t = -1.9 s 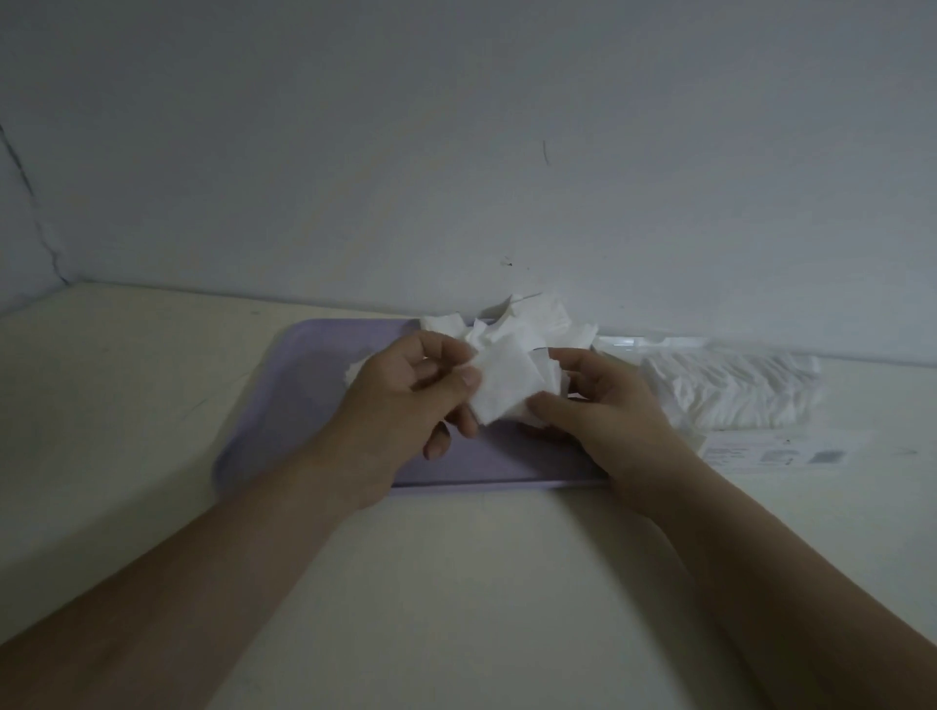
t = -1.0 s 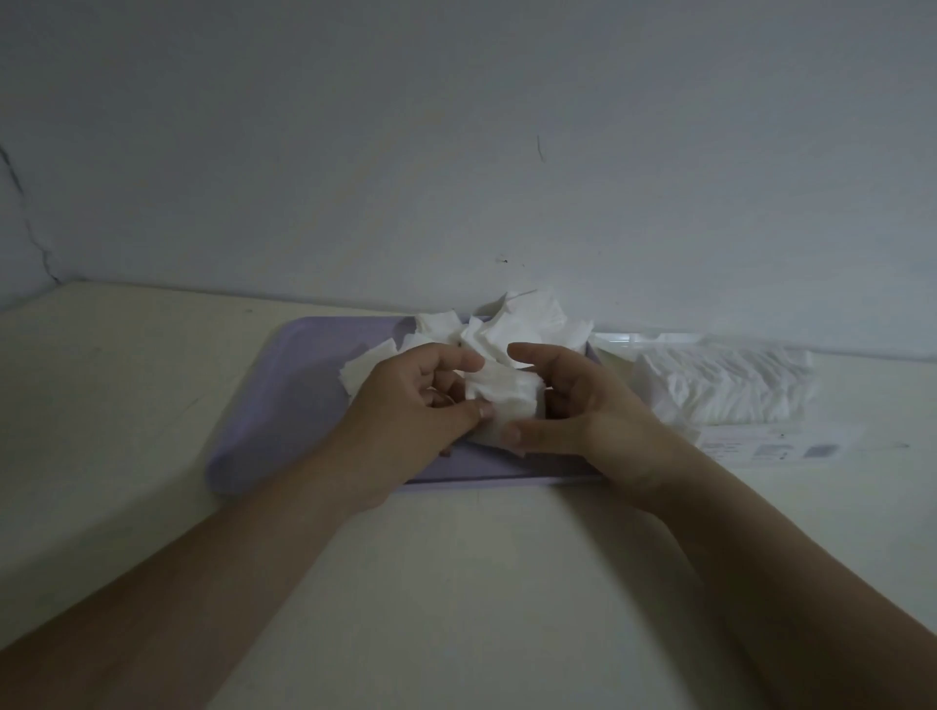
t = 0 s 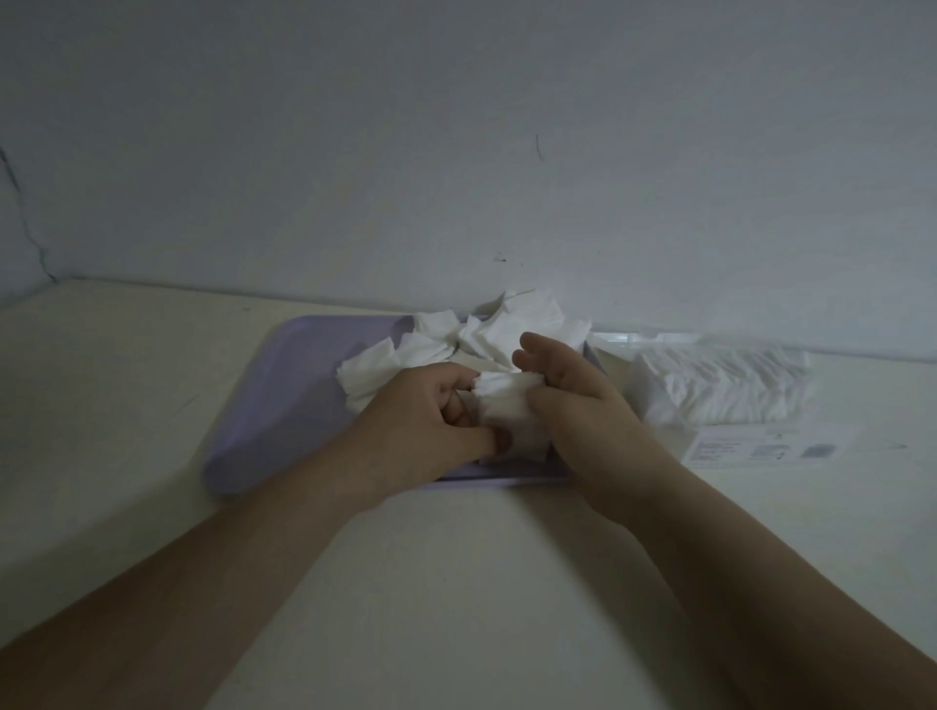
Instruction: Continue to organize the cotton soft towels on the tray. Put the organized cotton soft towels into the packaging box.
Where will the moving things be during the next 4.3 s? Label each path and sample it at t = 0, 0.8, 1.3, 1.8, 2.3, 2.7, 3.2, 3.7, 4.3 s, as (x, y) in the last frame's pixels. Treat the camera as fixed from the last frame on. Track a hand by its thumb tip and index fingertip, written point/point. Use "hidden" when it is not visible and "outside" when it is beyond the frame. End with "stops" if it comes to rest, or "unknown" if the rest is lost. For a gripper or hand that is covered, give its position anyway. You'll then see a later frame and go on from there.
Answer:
stack of white cotton pads: (508, 410) (509, 379) (735, 318) (732, 388) hidden hidden hidden hidden hidden
stack of white cotton pads: (367, 373) (367, 373) (367, 373) (367, 373) (367, 373) (367, 373) (367, 373) (410, 378) (408, 334)
left hand: (508, 436)/(504, 397) (500, 389)/(505, 368) (632, 356)/(643, 337) (676, 400)/(687, 389) (687, 396)/(676, 387) (674, 403)/(675, 394) (422, 428)/(436, 403) (389, 390)/(387, 357) (387, 325)/(404, 306)
right hand: (538, 406)/(521, 346) (518, 390)/(517, 377) (721, 326)/(721, 344) (727, 406)/(763, 408) (694, 395)/(733, 421) (699, 379)/(715, 411) (529, 419)/(526, 407) (429, 388)/(455, 385) (494, 351)/(488, 359)

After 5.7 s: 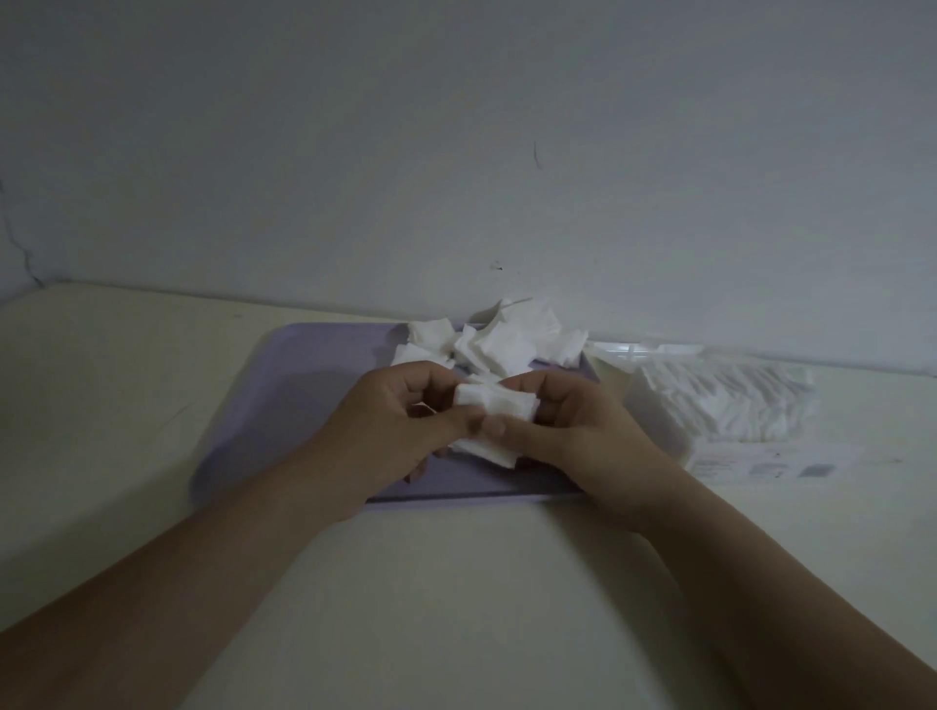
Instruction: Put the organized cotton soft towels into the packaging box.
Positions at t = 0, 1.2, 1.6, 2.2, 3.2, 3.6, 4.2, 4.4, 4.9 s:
stack of white cotton pads: (493, 419) (507, 404) (493, 384) (495, 411) (484, 414) (489, 404) (686, 348) (809, 367) (761, 406)
left hand: (476, 410)/(466, 407) (467, 402)/(478, 409) (443, 373)/(461, 379) (465, 399)/(462, 407) (489, 439)/(479, 419) (488, 424)/(489, 397) (651, 352)/(662, 353) (707, 383)/(722, 364) (716, 420)/(720, 412)
right hand: (493, 419)/(492, 406) (526, 407)/(527, 388) (535, 388)/(538, 373) (521, 398)/(512, 390) (509, 450)/(484, 364) (497, 427)/(497, 376) (703, 340)/(698, 355) (808, 356)/(821, 386) (753, 415)/(767, 404)

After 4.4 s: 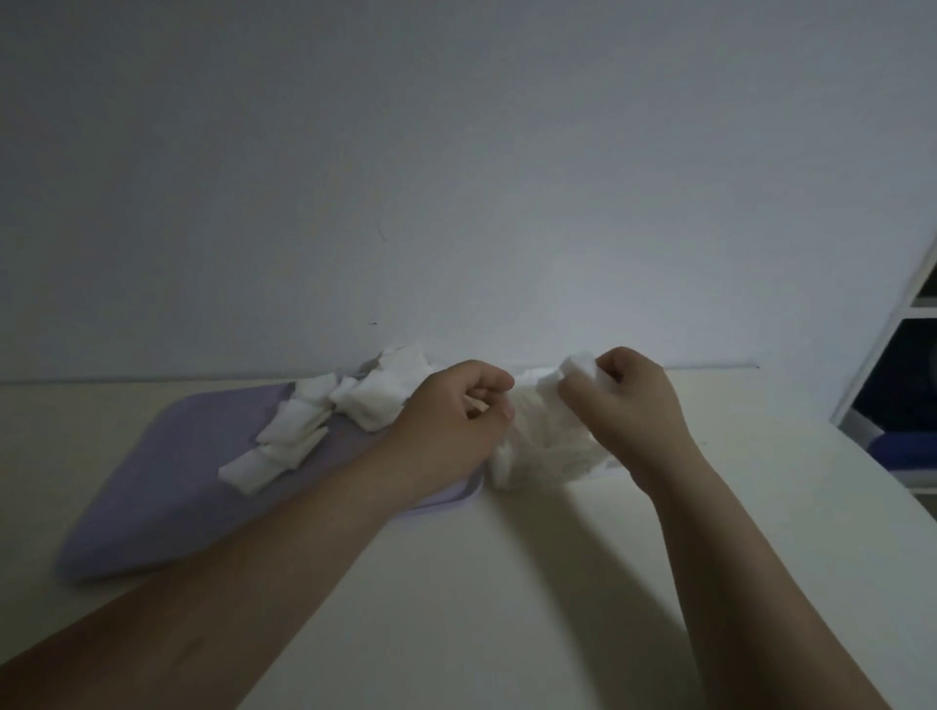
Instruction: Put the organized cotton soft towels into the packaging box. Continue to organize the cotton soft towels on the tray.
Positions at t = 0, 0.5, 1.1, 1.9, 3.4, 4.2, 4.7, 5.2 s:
stack of white cotton pads: (575, 381) (564, 416) hidden hidden hidden hidden hidden hidden
stack of white cotton pads: (291, 429) (291, 429) (291, 429) (291, 429) (310, 447) (318, 455) stops
left hand: (501, 404)/(511, 387) (522, 433)/(526, 426) (523, 441)/(515, 447) (259, 455)/(246, 459) (277, 461)/(275, 455) (303, 460)/(292, 448) (294, 477)/(284, 460) (305, 467)/(287, 452)
right hand: (570, 372)/(593, 394) (559, 424)/(571, 413) (535, 429)/(548, 448) (341, 476)/(338, 445) (328, 439)/(345, 429) (323, 444)/(302, 449) (347, 430)/(323, 436) (317, 461)/(308, 441)

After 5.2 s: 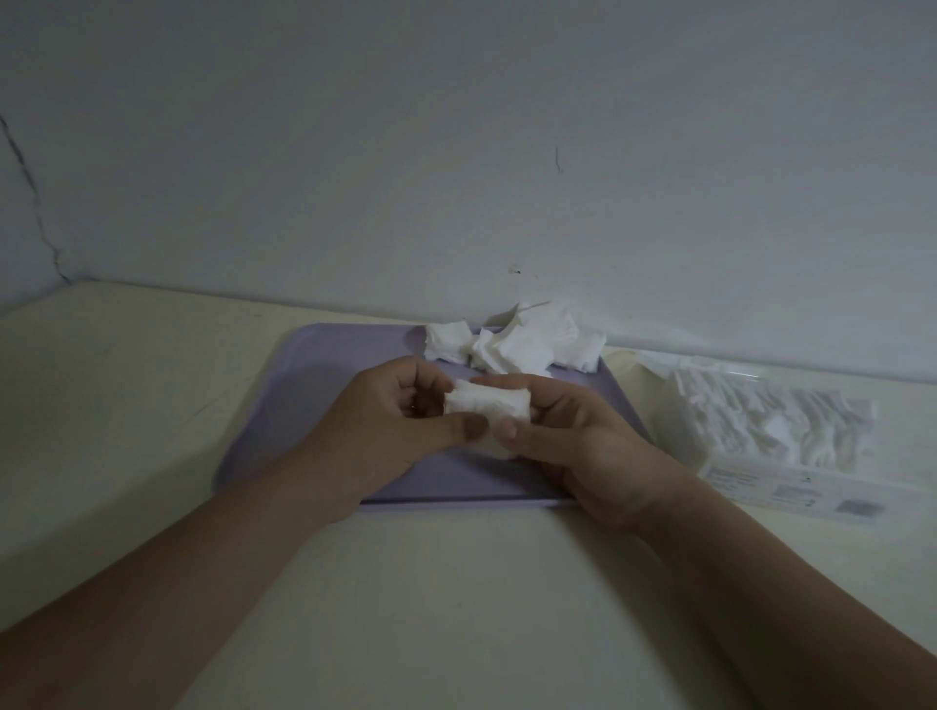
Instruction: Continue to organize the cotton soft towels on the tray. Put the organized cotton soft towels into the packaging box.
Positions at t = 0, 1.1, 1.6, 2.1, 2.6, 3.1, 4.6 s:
stack of white cotton pads: (488, 414) (537, 386) (526, 389) (482, 422) (477, 417) (486, 418) (803, 431)
left hand: (476, 425)/(452, 405) (452, 397)/(410, 431) (462, 444)/(439, 430) (464, 432)/(469, 406) (464, 422)/(452, 405) (478, 437)/(478, 419) (753, 439)/(772, 433)
right hand: (496, 422)/(475, 395) (550, 405)/(545, 367) (535, 402)/(539, 367) (504, 431)/(503, 397) (489, 450)/(488, 396) (510, 454)/(486, 372) (796, 429)/(847, 441)

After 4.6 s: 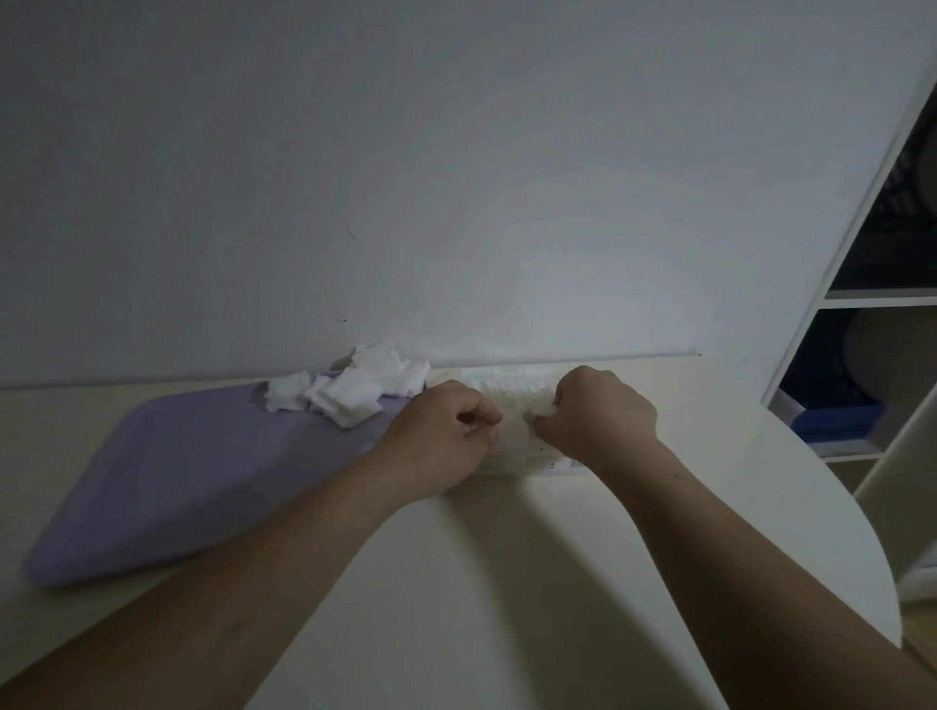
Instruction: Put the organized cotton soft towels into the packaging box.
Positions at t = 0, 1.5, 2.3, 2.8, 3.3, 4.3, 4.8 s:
bunch of white cotton pads: (366, 385) (356, 397) (321, 421) (355, 395) (347, 445) (367, 432) (342, 458)
small wad of white cotton pads: (287, 392) (281, 392) hidden hidden (239, 415) stops
left hand: (493, 427)/(502, 420) (319, 415)/(333, 411) (277, 441)/(259, 433) (258, 420)/(260, 419) (325, 463)/(309, 465) (290, 468)/(273, 433) (311, 473)/(310, 453)
right hand: (532, 412)/(565, 414) (359, 386)/(358, 356) (338, 429)/(346, 415) (362, 399)/(348, 388) (356, 453)/(335, 415) (371, 443)/(367, 437) (369, 450)/(355, 438)

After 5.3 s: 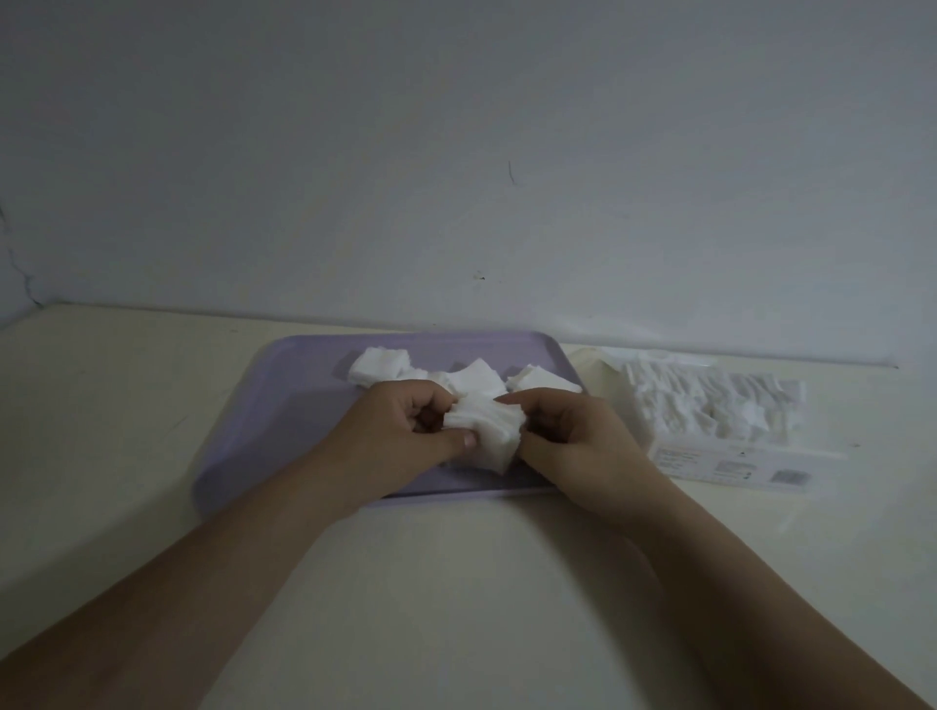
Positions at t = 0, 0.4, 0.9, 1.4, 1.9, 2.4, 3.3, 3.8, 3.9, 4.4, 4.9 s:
bunch of white cotton pads: (486, 430) (492, 430) (485, 423) (481, 437) (566, 379) (592, 363) (559, 363) (526, 373) (528, 379) (503, 411) (494, 419)
left hand: (475, 439)/(462, 428) (484, 460)/(480, 418) (481, 433)/(483, 419) (450, 396)/(470, 412) (502, 424)/(516, 415) (512, 413)/(495, 441) (506, 426)/(495, 410) (495, 414)/(482, 407) (490, 413)/(483, 406) (499, 417)/(491, 406) (490, 414)/(484, 402)
right hand: (515, 438)/(495, 411) (518, 451)/(493, 407) (497, 442)/(476, 373) (498, 444)/(484, 388) (573, 387)/(583, 362) (595, 378)/(612, 359) (559, 371)/(564, 362) (526, 378)/(535, 365) (532, 382)/(546, 363) (522, 411)/(517, 379) (513, 427)/(502, 390)

